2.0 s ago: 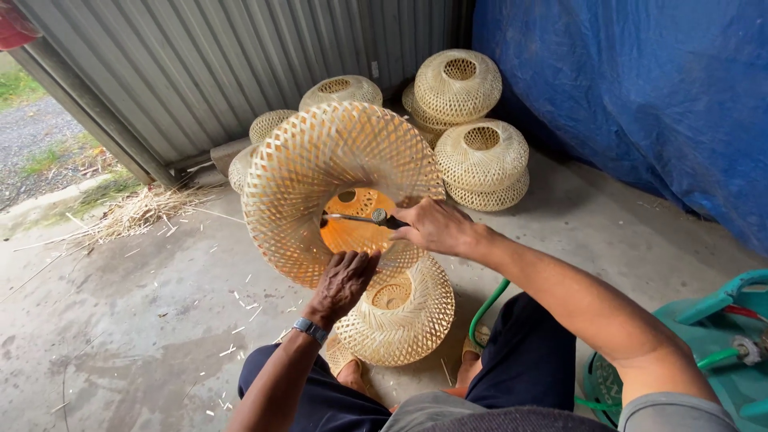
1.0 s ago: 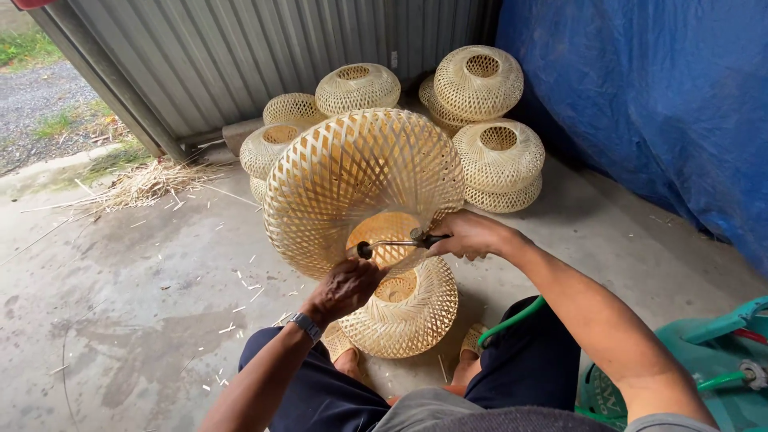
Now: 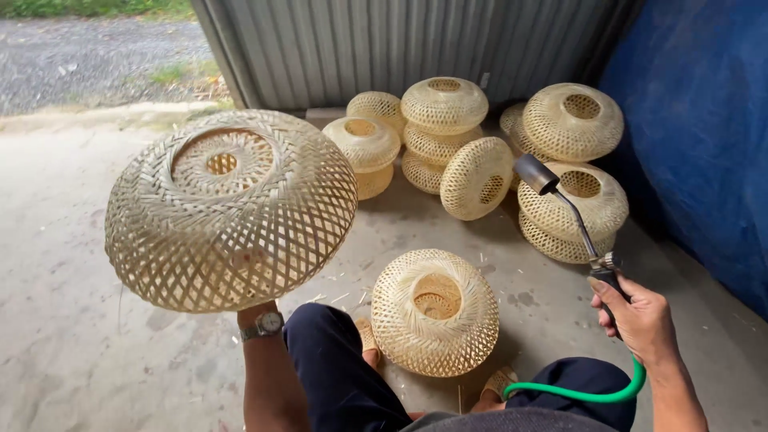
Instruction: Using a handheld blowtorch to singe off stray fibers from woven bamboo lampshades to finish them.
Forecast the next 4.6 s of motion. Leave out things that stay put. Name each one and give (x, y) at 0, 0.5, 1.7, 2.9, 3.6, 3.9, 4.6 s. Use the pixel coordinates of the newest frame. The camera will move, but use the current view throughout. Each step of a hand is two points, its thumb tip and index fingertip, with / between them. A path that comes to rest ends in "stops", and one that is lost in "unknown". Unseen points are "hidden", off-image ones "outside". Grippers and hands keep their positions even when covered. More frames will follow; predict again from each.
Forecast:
woven bamboo lampshade: (230, 210) (166, 203) (235, 165) (300, 174) (293, 172) (297, 176) (323, 223)
blowtorch with green hose: (581, 228) (521, 227) (445, 273) (457, 274) (457, 270) (463, 268) (457, 279)
left hand: (203, 264)/(221, 248) (147, 253)/(155, 228) (226, 209)/(191, 195) (249, 195)/(265, 176) (263, 194)/(269, 173) (265, 197)/(272, 175) (300, 207)/(311, 196)
right hand: (594, 282)/(589, 280) (545, 277)/(543, 276) (483, 318)/(483, 292) (482, 320)/(480, 303) (482, 322)/(484, 302) (484, 320)/(492, 298) (487, 319)/(491, 301)

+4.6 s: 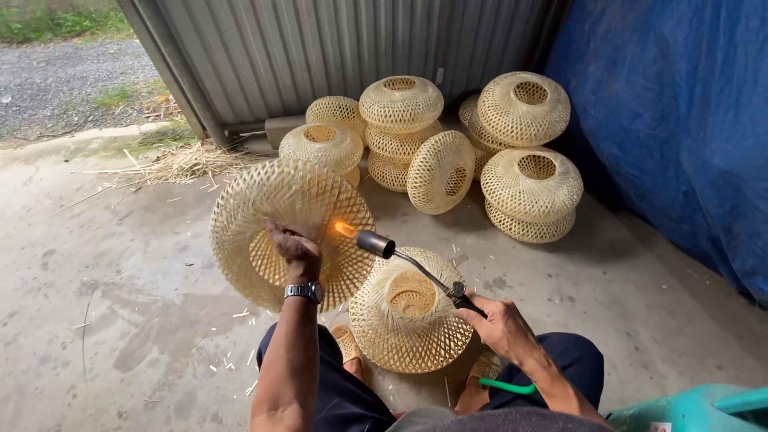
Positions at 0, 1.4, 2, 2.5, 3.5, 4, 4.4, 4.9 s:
woven bamboo lampshade: (292, 234) (327, 187) (325, 186) (316, 218) (325, 195) (315, 220) (312, 193) (308, 215)
blowtorch with green hose: (430, 275) (455, 281) (454, 273) (442, 280) (447, 288) (454, 280) (449, 281) (441, 289)
left hand: (266, 220)/(277, 209) (281, 191)/(294, 185) (285, 199)/(301, 188) (286, 201)/(311, 189) (283, 213)/(296, 199) (287, 218)/(301, 200) (271, 212)/(285, 196) (279, 219)/(297, 206)
right hand: (462, 311)/(465, 292) (486, 327)/(486, 315) (480, 326)/(483, 307) (470, 328)/(476, 309) (481, 333)/(482, 317) (484, 325)/(483, 308) (480, 329)/(482, 310) (475, 328)/(476, 317)

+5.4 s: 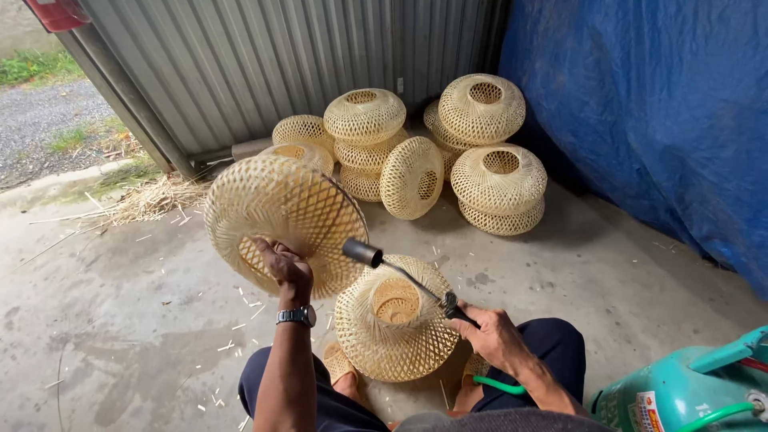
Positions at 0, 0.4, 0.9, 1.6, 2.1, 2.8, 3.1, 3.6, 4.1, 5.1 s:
woven bamboo lampshade: (286, 226) (300, 236) (294, 240) (272, 233) (265, 239) (280, 245) (266, 234) (266, 235) (275, 240) (306, 251)
blowtorch with green hose: (418, 282) (427, 272) (423, 269) (428, 252) (423, 246) (419, 233) (419, 219) (422, 198) (422, 183) (426, 178)
left hand: (255, 243)/(274, 228) (258, 248)/(274, 234) (283, 247)/(283, 250) (291, 244)/(285, 247) (286, 246)/(281, 249) (300, 252)/(286, 255) (315, 258)/(296, 253) (322, 279)/(307, 267) (324, 299)/(318, 290) (325, 322)/(328, 317)
right hand: (454, 322)/(451, 309) (458, 319)/(457, 301) (460, 310)/(459, 293) (470, 282)/(465, 265) (464, 274)/(460, 260) (460, 268)/(454, 250) (463, 252)/(461, 231) (467, 228)/(464, 211) (469, 208)/(464, 195) (475, 198)/(471, 181)

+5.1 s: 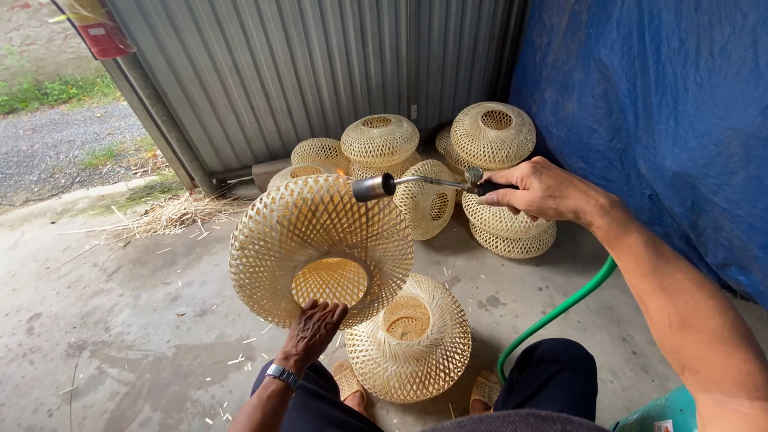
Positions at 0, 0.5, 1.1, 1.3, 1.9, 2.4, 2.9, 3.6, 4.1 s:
woven bamboo lampshade: (322, 251) (332, 257) (353, 258) (358, 256) (346, 257) (356, 262) (327, 247) (319, 249) (329, 273)
blowtorch with green hose: (438, 181) (435, 173) (384, 193) (356, 219) (437, 187) (375, 238) (466, 217) (455, 257) (450, 240)
left hand: (337, 319)/(339, 315) (342, 323)/(341, 321) (368, 313)/(361, 318) (368, 309)/(362, 313) (355, 309)/(351, 315) (365, 309)/(361, 313) (351, 301)/(352, 277) (270, 249)/(285, 240) (268, 270)/(286, 256)
right hand: (482, 198)/(479, 185) (475, 186)/(472, 172) (419, 207)/(423, 192) (397, 229)/(405, 217) (465, 202)/(469, 190) (413, 253)/(413, 230) (504, 235)/(506, 220) (498, 287)/(498, 264) (504, 266)/(497, 251)

